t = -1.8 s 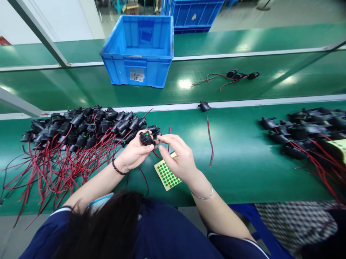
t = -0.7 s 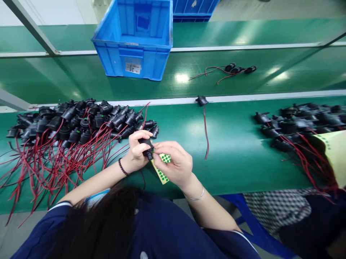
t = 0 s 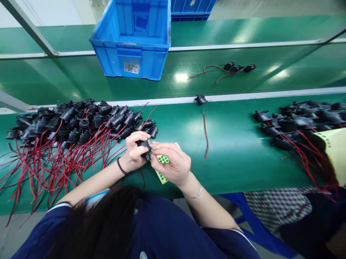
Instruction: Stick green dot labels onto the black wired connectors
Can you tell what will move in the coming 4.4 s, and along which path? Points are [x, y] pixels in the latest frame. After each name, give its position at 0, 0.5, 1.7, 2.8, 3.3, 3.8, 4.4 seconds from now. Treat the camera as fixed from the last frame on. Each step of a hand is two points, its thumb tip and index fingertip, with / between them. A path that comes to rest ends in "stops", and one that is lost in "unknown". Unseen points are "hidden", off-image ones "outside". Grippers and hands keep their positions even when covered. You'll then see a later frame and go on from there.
black connector with red and black wires: [144, 149] [145, 150] [130, 135] [145, 144] [96, 136] [32, 118] hidden
left hand: [150, 147]/[146, 149] [150, 147]/[146, 149] [140, 137]/[129, 129] [152, 152]/[150, 143] [79, 144]/[111, 126] [45, 118]/[33, 111] [80, 116]/[71, 107]
right hand: [153, 153]/[151, 155] [153, 154]/[150, 157] [163, 148]/[163, 140] [154, 146]/[143, 138] [175, 137]/[172, 123] [172, 135]/[172, 128] [201, 103]/[207, 98]

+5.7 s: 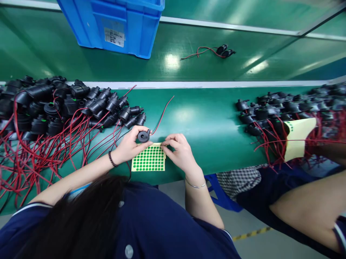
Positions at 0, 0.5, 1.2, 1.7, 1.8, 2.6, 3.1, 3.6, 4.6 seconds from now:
green dot label: hidden [165, 139] [145, 134] [145, 136] [145, 137] [145, 140] [144, 137] hidden hidden
left hand: [152, 143]/[147, 133] [150, 140]/[145, 131] [145, 140]/[144, 132] [145, 139]/[144, 131] stops
right hand: [162, 145]/[161, 146] [167, 138]/[168, 140] [146, 138]/[151, 135] [147, 139]/[152, 135] [147, 139]/[151, 135] [145, 141]/[145, 137] [148, 139]/[146, 141] stops

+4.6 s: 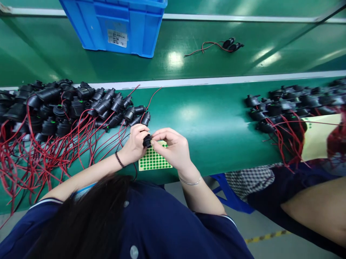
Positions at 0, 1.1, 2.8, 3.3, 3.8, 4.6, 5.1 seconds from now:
black connector with red and black wires: [147, 141] [134, 127] [79, 94] hidden hidden hidden hidden
black connector with red and black wires: [228, 44] [228, 44] [228, 44] [228, 44] [195, 59] [113, 85] [110, 119]
left hand: [147, 139]/[150, 135] [144, 131]/[135, 122] [88, 104]/[76, 87] unknown
right hand: [153, 140]/[152, 142] [142, 132]/[135, 124] [194, 74]/[195, 70] [192, 30]/[197, 22] outside [183, 142]/[181, 139] [170, 144]/[168, 143]

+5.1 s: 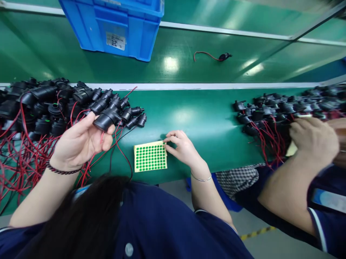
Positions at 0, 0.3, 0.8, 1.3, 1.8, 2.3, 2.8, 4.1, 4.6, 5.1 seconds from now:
black connector with red and black wires: [106, 119] [121, 121] [124, 127] [123, 132] [120, 130] [125, 134] [126, 140] [127, 142] [125, 140] [127, 143]
green dot label: hidden hidden [162, 137] [135, 139] [134, 135] [136, 136] [132, 140] stops
left hand: [97, 111]/[109, 121] [118, 120]/[121, 126] [134, 136]/[132, 125] [135, 138]/[126, 131] [135, 134]/[123, 129] [133, 137]/[128, 132] [129, 140]/[129, 138] [129, 139]/[130, 138] [129, 138]/[127, 135] [130, 138]/[128, 136]
right hand: [165, 144]/[163, 143] [165, 144]/[165, 146] [161, 138]/[164, 138] [136, 139]/[137, 138] [137, 136]/[138, 137] [135, 136]/[139, 140] [130, 141]/[135, 142] [129, 144]/[134, 139] [132, 142]/[134, 138] [134, 140]/[134, 143]

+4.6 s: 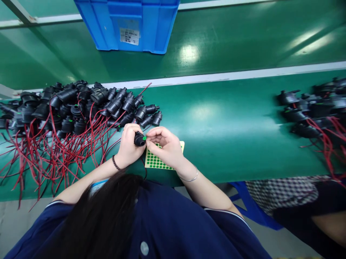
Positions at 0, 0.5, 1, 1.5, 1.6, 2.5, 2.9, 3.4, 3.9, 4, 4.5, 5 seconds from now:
black connector with red and black wires: [139, 139] [141, 142] [142, 144] [139, 142] [139, 142] [139, 141] [138, 139] [138, 136] [140, 131] [142, 132] [145, 134] outside
green dot label: [144, 138] [144, 139] [144, 140] [144, 141] [144, 141] [143, 141] [141, 138] [140, 134] [147, 127] [149, 127] [77, 125] outside
left hand: [143, 138]/[142, 135] [144, 138]/[143, 136] [144, 139]/[143, 137] [144, 138]/[142, 137] [145, 138]/[142, 137] [147, 140]/[143, 137] [151, 142]/[142, 136] [151, 143]/[140, 133] [145, 135]/[147, 134] [144, 134]/[149, 134] [144, 130]/[152, 139] outside
right hand: [146, 143]/[148, 138] [149, 141]/[149, 144] [149, 142]/[147, 144] [148, 144]/[146, 143] [148, 143]/[146, 144] [148, 144]/[146, 140] [147, 144]/[141, 140] [151, 142]/[142, 133] [155, 137]/[153, 129] [156, 136]/[153, 129] [158, 135]/[156, 128] [169, 137]/[171, 127]

